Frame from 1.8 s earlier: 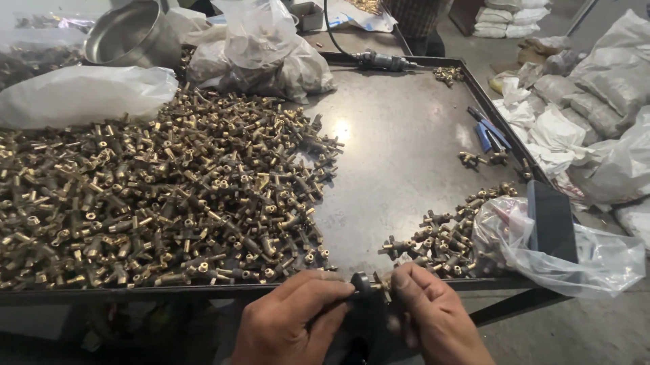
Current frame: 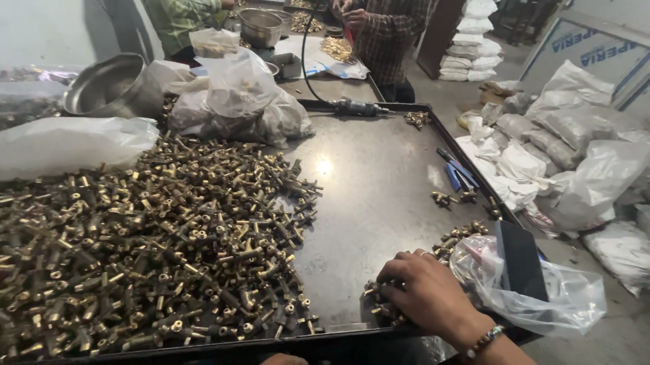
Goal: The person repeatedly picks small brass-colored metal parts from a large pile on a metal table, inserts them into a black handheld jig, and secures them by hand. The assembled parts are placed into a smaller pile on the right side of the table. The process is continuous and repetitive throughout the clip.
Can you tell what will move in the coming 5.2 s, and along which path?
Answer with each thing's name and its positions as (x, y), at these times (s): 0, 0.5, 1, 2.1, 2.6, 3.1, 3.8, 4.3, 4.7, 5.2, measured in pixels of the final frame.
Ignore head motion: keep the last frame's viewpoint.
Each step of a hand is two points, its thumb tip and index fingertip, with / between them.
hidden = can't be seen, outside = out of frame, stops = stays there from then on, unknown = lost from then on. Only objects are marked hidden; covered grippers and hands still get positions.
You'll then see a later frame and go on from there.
black round knob jig: hidden (337, 342) (354, 356) (303, 359) (325, 348) (349, 357) outside (294, 349) (308, 357) (337, 338)
small brass valve: hidden (373, 339) (367, 353) hidden hidden hidden hidden hidden hidden hidden
small brass valve: hidden hidden (383, 317) (383, 317) (372, 299) (364, 359) outside hidden hidden hidden
small brass valve: hidden hidden hidden hidden hidden hidden hidden hidden (406, 251) (366, 329)
right hand: (383, 291)/(381, 282) (387, 342)/(376, 326) (378, 353)/(367, 347) (381, 311)/(368, 281) (377, 310)/(373, 297) outside/(365, 345) outside/(375, 364) (383, 268)/(371, 238) (418, 259)/(411, 252) (376, 336)/(366, 327)

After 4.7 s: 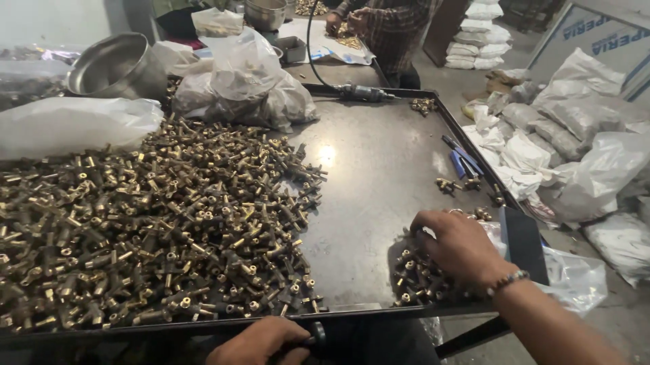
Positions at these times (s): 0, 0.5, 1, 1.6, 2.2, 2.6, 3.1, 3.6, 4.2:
black round knob jig: (317, 334) (350, 313) (357, 326) (359, 338) (315, 312) (333, 330) (334, 306) (350, 308) (352, 336)
small brass valve: (414, 235) (375, 308) (373, 330) (373, 346) hidden hidden hidden hidden hidden
small brass valve: hidden hidden hidden hidden hidden (403, 240) (383, 257) (373, 309) (367, 344)
left hand: (303, 352)/(304, 331) (332, 323)/(329, 307) (340, 333)/(340, 317) (335, 351)/(336, 331) (300, 334)/(295, 318) (316, 347)/(313, 328) (321, 325)/(318, 305) (331, 318)/(330, 301) (324, 344)/(328, 330)
right hand: (426, 244)/(419, 237) (384, 315)/(374, 307) (382, 332)/(372, 329) (382, 344)/(378, 351) (365, 212)/(359, 178) (403, 247)/(400, 234) (384, 257)/(383, 254) (382, 317)/(376, 302) (373, 343)/(366, 337)

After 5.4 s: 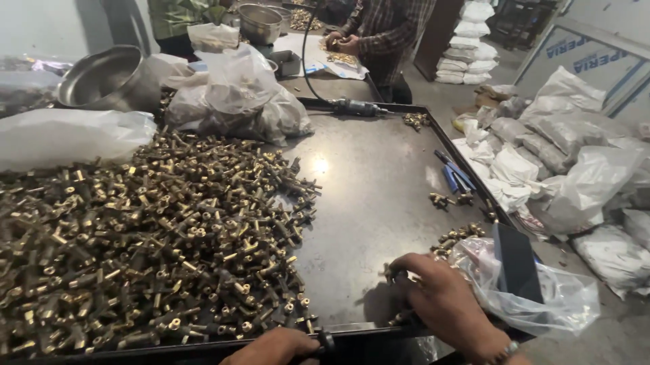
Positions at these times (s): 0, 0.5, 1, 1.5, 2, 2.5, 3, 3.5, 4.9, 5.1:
black round knob jig: (326, 343) (355, 327) (352, 347) (361, 350) (309, 314) (342, 287) (338, 288) (341, 284) (360, 302) (368, 320)
small brass valve: (393, 274) (375, 329) (364, 345) (377, 358) hidden hidden hidden hidden hidden hidden
small brass valve: (440, 201) (440, 201) (440, 201) (440, 201) (440, 201) (440, 201) (440, 191) (391, 218) (374, 303) (382, 325)
left hand: (306, 362)/(311, 349) (340, 343)/(337, 324) (332, 358)/(334, 340) outside/(343, 358) (282, 331)/(296, 311) (330, 300)/(332, 284) (326, 300)/(331, 285) (328, 298)/(331, 284) (344, 309)/(344, 293) (351, 329)/(353, 312)
right hand: (397, 283)/(392, 271) (391, 332)/(379, 325) (375, 350)/(367, 340) (383, 348)/(370, 355) (318, 255)/(321, 210) (455, 200)/(464, 183) (453, 196)/(457, 196) (395, 229)/(400, 230) (386, 313)/(376, 310) (387, 330)/(376, 321)

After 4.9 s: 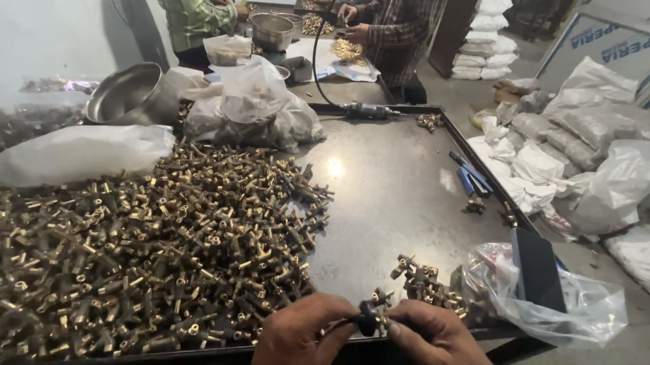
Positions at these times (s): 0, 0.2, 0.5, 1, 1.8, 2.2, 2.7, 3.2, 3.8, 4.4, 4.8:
black round knob jig: (367, 318) (376, 338) (365, 356) (358, 364) outside (352, 344) (360, 359) outside (310, 342) (336, 338) (347, 335)
small brass valve: (382, 319) (390, 343) (381, 354) outside hidden hidden hidden hidden hidden hidden hidden
small brass valve: (381, 297) (381, 297) (381, 297) (381, 297) (371, 296) (375, 346) (373, 363) outside hidden hidden hidden
small brass valve: hidden (378, 314) (378, 314) (378, 314) (378, 314) (378, 314) (378, 314) (378, 314) (378, 308) (378, 304) (374, 332)
left hand: (351, 325)/(351, 310) (359, 347)/(360, 329) (351, 363)/(351, 352) outside/(326, 352) outside (336, 359)/(335, 340) outside/(341, 356) outside (297, 364)/(293, 339) (321, 359)/(319, 334) (331, 351)/(334, 324)
right hand: (396, 328)/(386, 324) (398, 346)/(386, 336) (402, 364)/(390, 346) (415, 350)/(412, 363) (383, 321)/(381, 305) (393, 361)/(382, 345) outside/(379, 359) outside (348, 285)/(343, 233) (384, 301)/(380, 297) (385, 337)/(379, 328)

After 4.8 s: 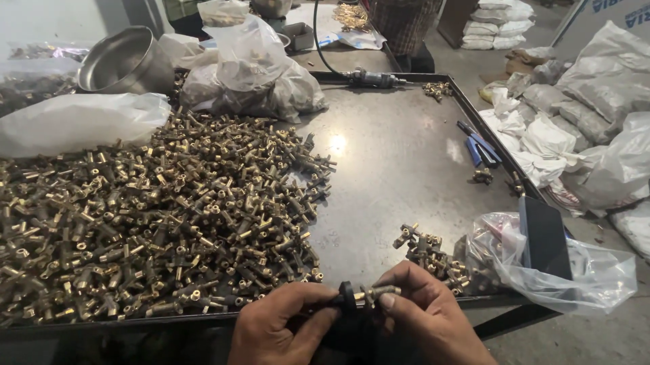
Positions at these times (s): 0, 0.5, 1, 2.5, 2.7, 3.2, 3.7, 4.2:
black round knob jig: (347, 299) (343, 319) (360, 323) (306, 320) (325, 327) (347, 300) (364, 306) (362, 320)
small brass valve: (374, 295) (360, 321) (376, 323) hidden hidden hidden hidden hidden
small brass valve: (408, 236) (408, 236) (408, 236) (407, 233) (400, 235) (385, 282) (379, 309) (376, 320)
left hand: (332, 315)/(334, 289) (328, 329)/(334, 309) (344, 335)/(345, 324) (294, 337)/(291, 315) (309, 343)/(308, 324) (331, 313)/(330, 291) (347, 318)/(346, 300) (344, 328)/(350, 308)
right hand: (385, 303)/(380, 293) (378, 332)/(376, 311) (386, 324)/(381, 324) (410, 232)/(392, 216) (411, 237)/(400, 230) (400, 281)/(395, 274) (389, 313)/(383, 303) (383, 333)/(383, 316)

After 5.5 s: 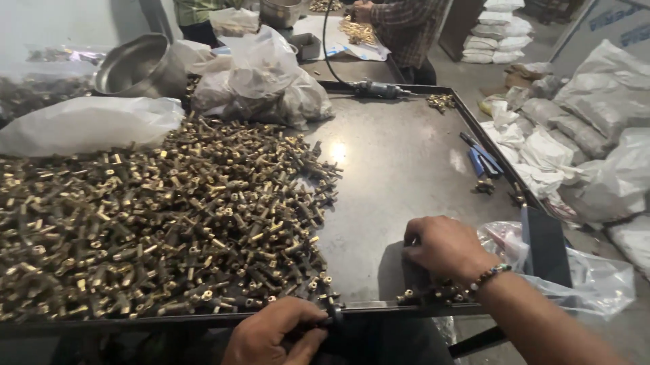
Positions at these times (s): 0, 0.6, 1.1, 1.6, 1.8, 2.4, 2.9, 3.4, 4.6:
black round knob jig: (334, 317) (360, 303) (370, 295) (376, 313) (380, 320) (375, 323) (374, 333) (331, 309) (373, 292)
small brass valve: (414, 243) (406, 255) (396, 291) (386, 320) (390, 328) (389, 327) (394, 336) hidden hidden
small brass valve: hidden (391, 250) (391, 250) (391, 250) (391, 250) (391, 250) (391, 250) (391, 250) (389, 304)
left hand: (319, 333)/(317, 315) (344, 318)/(344, 300) (357, 305)/(358, 290) (363, 320)/(363, 304) (365, 325)/(363, 310) (358, 333)/(359, 315) (354, 350)/(352, 330) (316, 326)/(312, 309) (360, 304)/(355, 288)
right hand: (407, 250)/(410, 238) (414, 254)/(407, 250) (412, 290)/(405, 278) (390, 324)/(380, 311) (393, 333)/(386, 322) (398, 332)/(393, 319) (402, 338)/(393, 323) (378, 239)/(369, 196) (403, 301)/(393, 306)

